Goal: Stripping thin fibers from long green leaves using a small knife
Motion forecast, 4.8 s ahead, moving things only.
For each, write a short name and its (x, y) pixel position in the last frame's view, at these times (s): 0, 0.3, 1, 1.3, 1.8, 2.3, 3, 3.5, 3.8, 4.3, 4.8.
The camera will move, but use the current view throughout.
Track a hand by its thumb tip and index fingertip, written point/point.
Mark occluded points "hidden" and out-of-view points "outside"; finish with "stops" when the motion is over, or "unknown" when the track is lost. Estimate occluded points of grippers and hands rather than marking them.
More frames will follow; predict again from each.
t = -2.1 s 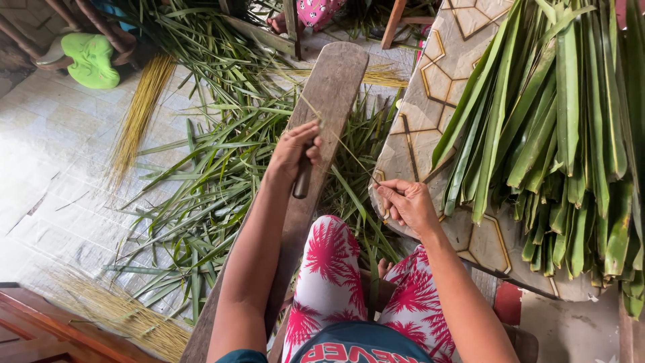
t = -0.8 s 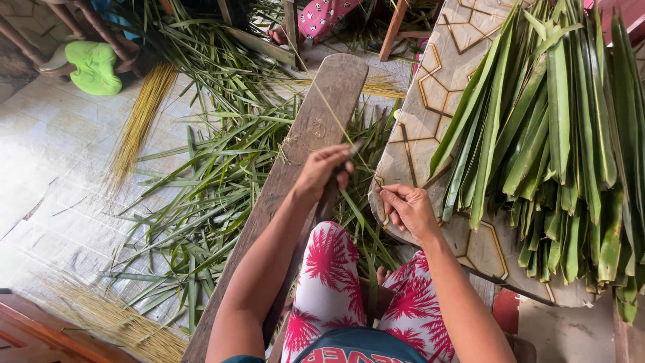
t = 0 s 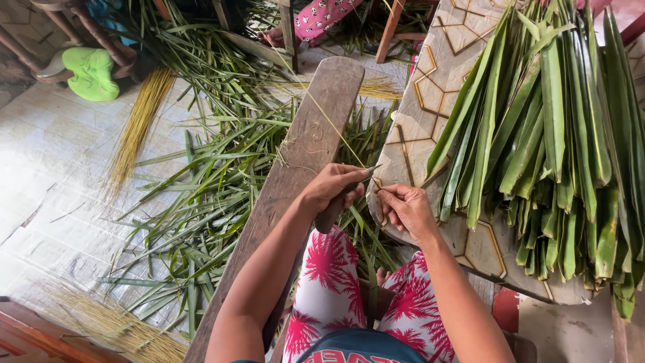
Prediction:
small wooden-handled knife: (344, 197) (328, 187) (347, 195) (361, 204) (345, 179) (323, 165) (348, 182) (352, 200) (352, 203) (356, 181) (366, 175)
thin yellow leaf midrib: (331, 123) (329, 143) (356, 105) (342, 105) (335, 117) (326, 117) (360, 108) (363, 86) (346, 96) (365, 73) (381, 43)
left hand: (363, 173)/(368, 172) (340, 150)/(344, 155) (364, 176)/(370, 169) (380, 185)/(383, 181) (355, 159)/(358, 154) (331, 143)/(333, 138) (354, 160)/(354, 153) (359, 179)/(361, 177) (361, 175)/(359, 171) (367, 163)/(366, 164) (371, 151)/(375, 150)
right hand: (380, 191)/(378, 191) (379, 196)/(377, 193) (395, 184)/(390, 186) (390, 186)/(387, 191) (389, 189)/(386, 192) (386, 191)/(383, 198) (398, 180)/(392, 191) (401, 180)/(394, 187) (394, 184)/(386, 187) (396, 150)/(391, 157) (393, 130)/(386, 130)

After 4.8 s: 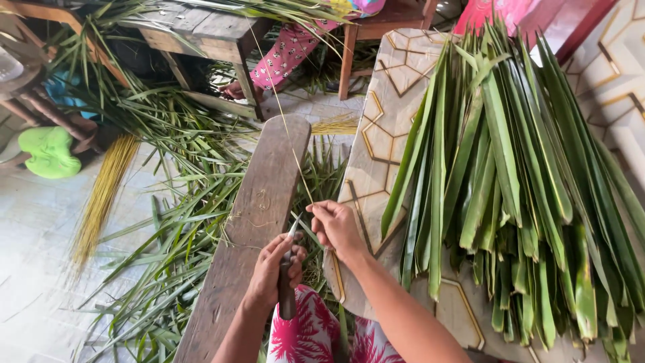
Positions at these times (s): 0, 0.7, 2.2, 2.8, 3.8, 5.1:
small wooden-handled knife: (287, 267) (290, 258) (278, 242) (251, 241) (286, 252) (292, 244)
thin yellow leaf midrib: (285, 126) (271, 169) (266, 191) (242, 202) (259, 191) (271, 200)
left hand: (289, 240)/(296, 237) (288, 238)/(291, 218) (283, 219)/(287, 211) (252, 215)/(255, 205) (292, 234)/(297, 222) (297, 228)/(300, 215)
right hand: (313, 211)/(307, 210) (310, 220)/(305, 219) (307, 234)/(303, 234) (303, 247)/(298, 247) (312, 235)/(307, 232) (313, 232)/(310, 227)

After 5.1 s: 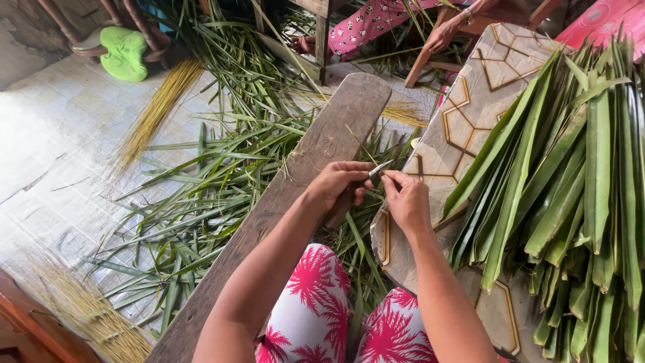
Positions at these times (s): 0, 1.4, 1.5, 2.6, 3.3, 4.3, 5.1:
small wooden-handled knife: (353, 189) (320, 193) (319, 192) (314, 178) (335, 189) (341, 199) (324, 174)
thin yellow leaf midrib: (353, 135) (469, 127) (462, 139) (360, 188) (377, 217) (385, 228) (372, 240)
left hand: (365, 173)/(369, 164) (337, 161)/(346, 160) (338, 165)/(345, 166) (327, 146)/(332, 149) (349, 172)/(358, 166) (356, 185)/(367, 176) (334, 154)/(340, 147)
right hand: (384, 180)/(381, 175) (421, 152)/(420, 148) (420, 148)/(422, 147) (372, 198)/(373, 183) (368, 196)/(365, 192) (375, 198)/(374, 192) (365, 228)/(365, 218)

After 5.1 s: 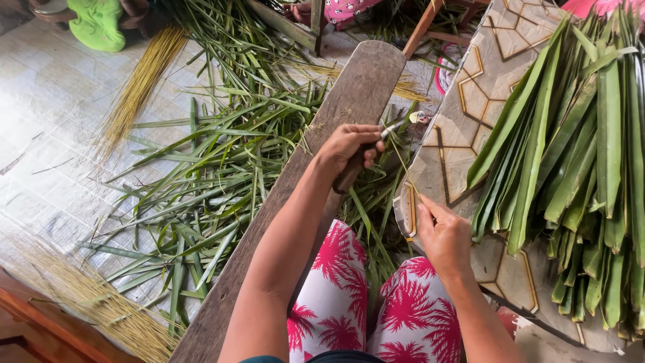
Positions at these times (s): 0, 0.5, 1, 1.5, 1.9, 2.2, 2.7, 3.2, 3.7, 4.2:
small wooden-handled knife: (365, 154) (382, 180) (355, 152) (382, 180) (357, 155) (362, 173) (362, 176) hidden hidden hidden
thin yellow leaf midrib: (428, 217) (445, 200) (436, 209) (437, 205) (434, 220) (450, 213) (452, 208) (450, 199) (458, 207) (459, 213)
left hand: (376, 134)/(380, 127) (402, 165)/(411, 155) (363, 124)/(367, 113) (401, 166)/(411, 156) (367, 127)/(371, 117) (385, 152)/(380, 131) (385, 158)/(378, 130) (390, 183)/(390, 185) (389, 163)/(396, 151) (390, 154)/(385, 157)
right hand: (421, 206)/(420, 196) (432, 186)/(433, 177) (427, 204)/(424, 195) (425, 182)/(421, 176) (429, 214)/(423, 206) (441, 205)/(437, 195) (438, 193)/(437, 186) (441, 186)/(441, 178) (436, 185)/(435, 179) (433, 188)/(434, 184)

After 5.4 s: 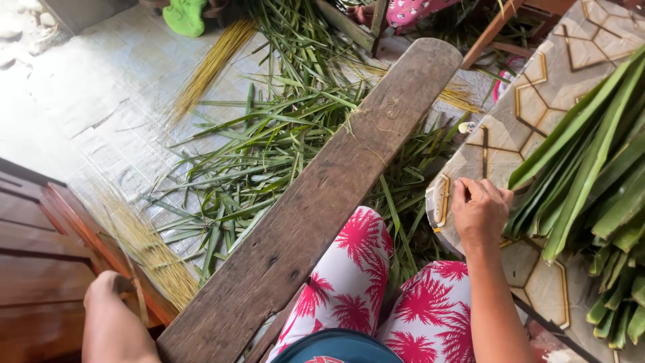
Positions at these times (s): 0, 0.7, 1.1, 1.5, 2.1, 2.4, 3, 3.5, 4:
small wooden-handled knife: hidden (254, 107) (374, 88) (360, 106) (363, 117) (361, 116) (361, 115) (395, 127) (404, 136)
left hand: (135, 287)/(125, 296) (252, 55)/(253, 57) (381, 49)/(399, 43) (361, 73)/(374, 67) (364, 80)/(375, 79) (362, 77)/(374, 78) (365, 78)/(377, 79) (416, 111)/(422, 112) (421, 115)/(430, 119)
right hand: (461, 181)/(460, 180) (289, 217)/(276, 185) (335, 143)/(340, 125) (366, 94)/(376, 71) (424, 88)/(450, 99) (472, 95)/(485, 94) (412, 170)/(449, 157) (457, 139)/(458, 133) outside

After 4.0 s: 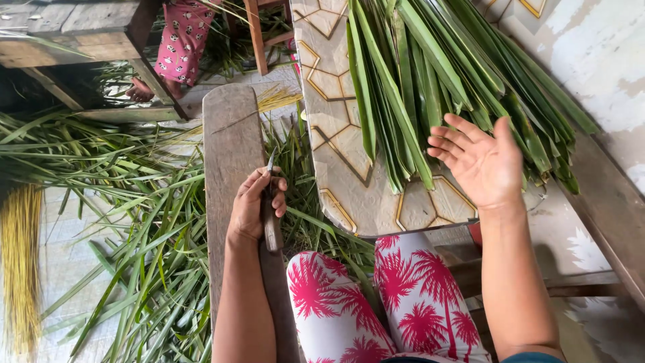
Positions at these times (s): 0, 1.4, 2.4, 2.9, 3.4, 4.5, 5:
small wooden-handled knife: (269, 200) (278, 200) (294, 190) (283, 193) (279, 189) stops
long green palm leaf: (393, 101) (414, 81) (218, 124) (207, 143) (211, 126) (195, 114) (179, 119)
left hand: (266, 173)/(275, 169) (273, 171)/(285, 166) (300, 171)/(299, 175) (286, 166)/(286, 172) (281, 165)/(279, 170) (282, 168)/(284, 173) (281, 168)/(283, 176)
right hand: (509, 116)/(450, 115) (466, 156)/(458, 145) (320, 182)/(313, 172) (324, 177)/(326, 179) (307, 180)/(308, 183) (306, 182)/(300, 181) (309, 178)/(306, 173)

